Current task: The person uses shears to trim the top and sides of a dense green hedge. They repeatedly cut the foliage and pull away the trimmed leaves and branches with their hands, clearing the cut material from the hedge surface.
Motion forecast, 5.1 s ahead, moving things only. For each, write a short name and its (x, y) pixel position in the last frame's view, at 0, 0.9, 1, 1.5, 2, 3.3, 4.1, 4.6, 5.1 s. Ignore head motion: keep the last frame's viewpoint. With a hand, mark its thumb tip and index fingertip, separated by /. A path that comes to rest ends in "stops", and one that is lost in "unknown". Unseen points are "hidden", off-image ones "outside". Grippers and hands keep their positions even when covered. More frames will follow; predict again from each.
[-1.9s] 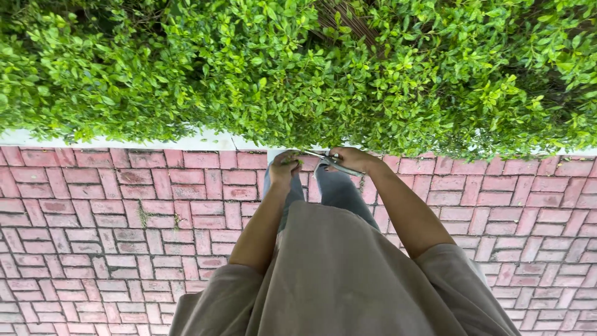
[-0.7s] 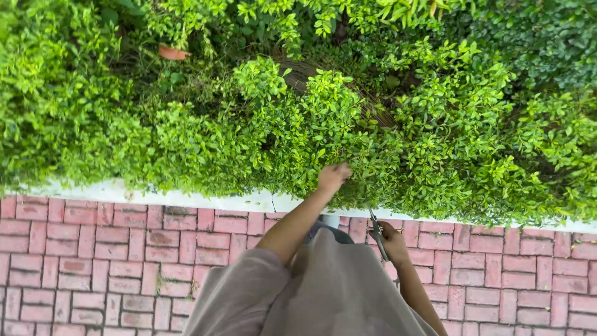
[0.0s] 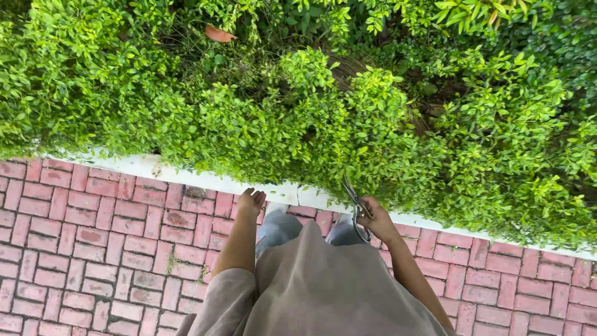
metal garden shears: (357, 205) (302, 183) (294, 174) (277, 163) (284, 163) (332, 184) (314, 163) (306, 164) (307, 159)
left hand: (250, 187)/(254, 186) (257, 146)/(276, 141) (258, 150)/(276, 144) (265, 151)/(281, 150) (264, 151)/(283, 150) (282, 178)/(293, 175) (283, 161)/(302, 159) (281, 166)/(298, 161) (283, 155)/(298, 153)
right hand: (357, 221)/(358, 203) (298, 200)/(310, 181) (292, 188)/(304, 168) (281, 178)/(283, 159) (285, 177)/(288, 160) (327, 196)/(339, 185) (311, 177)/(321, 165) (300, 177)/(315, 163) (306, 173)/(316, 158)

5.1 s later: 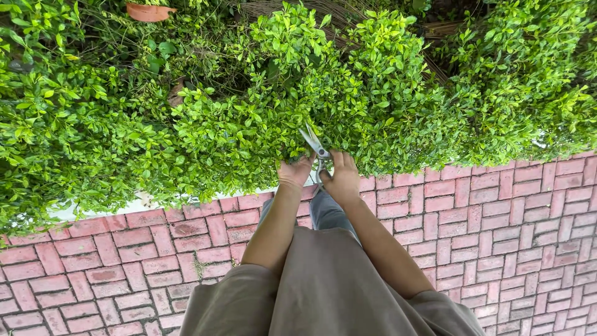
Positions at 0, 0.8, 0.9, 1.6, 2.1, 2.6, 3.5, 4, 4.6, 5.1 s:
metal garden shears: (323, 155) (326, 173) (326, 167) (320, 111) (297, 169) (292, 172) (290, 164) (307, 174) (342, 191) (288, 203)
left hand: (282, 148)/(295, 139) (284, 147)/(294, 147) (284, 146)/(297, 145) (284, 151)/(298, 149) (231, 200)/(236, 197) (245, 163)/(257, 154) (248, 161)/(258, 154) (249, 165)/(259, 156) (189, 190)/(196, 189) (227, 186)/(236, 187)
right hand: (326, 170)/(333, 150) (322, 186)/(332, 169) (325, 181)/(331, 167) (328, 126)/(329, 106) (306, 183)/(301, 157) (297, 187)/(294, 162) (299, 177)/(298, 156) (312, 188)/(312, 170) (341, 206)/(346, 191) (285, 218)/(296, 197)

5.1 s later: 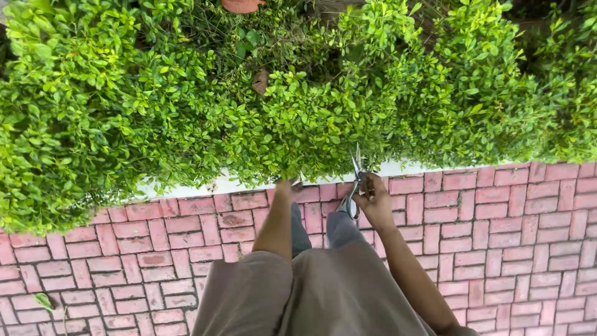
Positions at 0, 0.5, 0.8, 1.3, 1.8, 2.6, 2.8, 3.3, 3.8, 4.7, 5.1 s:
metal garden shears: (358, 179) (351, 194) (340, 181) (371, 182) (354, 180) (338, 185) (342, 191) (304, 189) (337, 185) (326, 176) (320, 179)
handful of green hedge sprigs: hidden hidden hidden hidden hidden (298, 181) (296, 195) (276, 194) (293, 186) stops
left hand: (286, 173)/(293, 175) (308, 177)/(304, 174) (310, 177)/(309, 176) (318, 176)/(315, 173) (316, 176)/(311, 176) (304, 181)/(295, 173) (298, 195)/(295, 192) (276, 188)/(273, 189) (292, 181)/(290, 181) (302, 176)/(297, 174) (299, 180)/(296, 178)
right hand: (355, 194)/(366, 174) (348, 202)/(345, 192) (339, 184)/(333, 178) (362, 182)/(360, 178) (343, 178)/(350, 173) (330, 187)/(332, 185) (338, 192)/(343, 192) (303, 192)/(297, 185) (335, 191)/(337, 185) (320, 181)/(322, 173) (317, 182)/(320, 176)

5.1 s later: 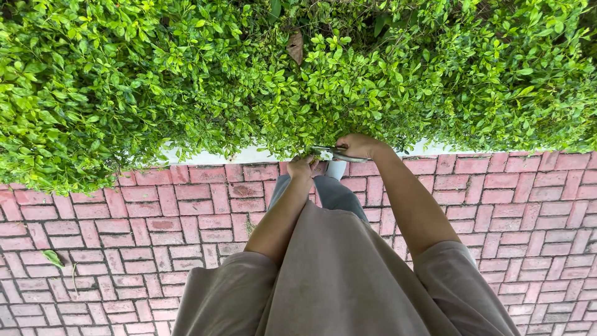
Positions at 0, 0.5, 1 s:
metal garden shears: (337, 155) (326, 166) (308, 172)
handful of green hedge sprigs: (309, 160) (269, 169) (281, 175)
left hand: (311, 155)/(308, 152) (271, 168)/(271, 166) (281, 170)/(278, 166)
right hand: (334, 158)/(337, 152) (324, 174)/(326, 167) (308, 174)/(304, 168)

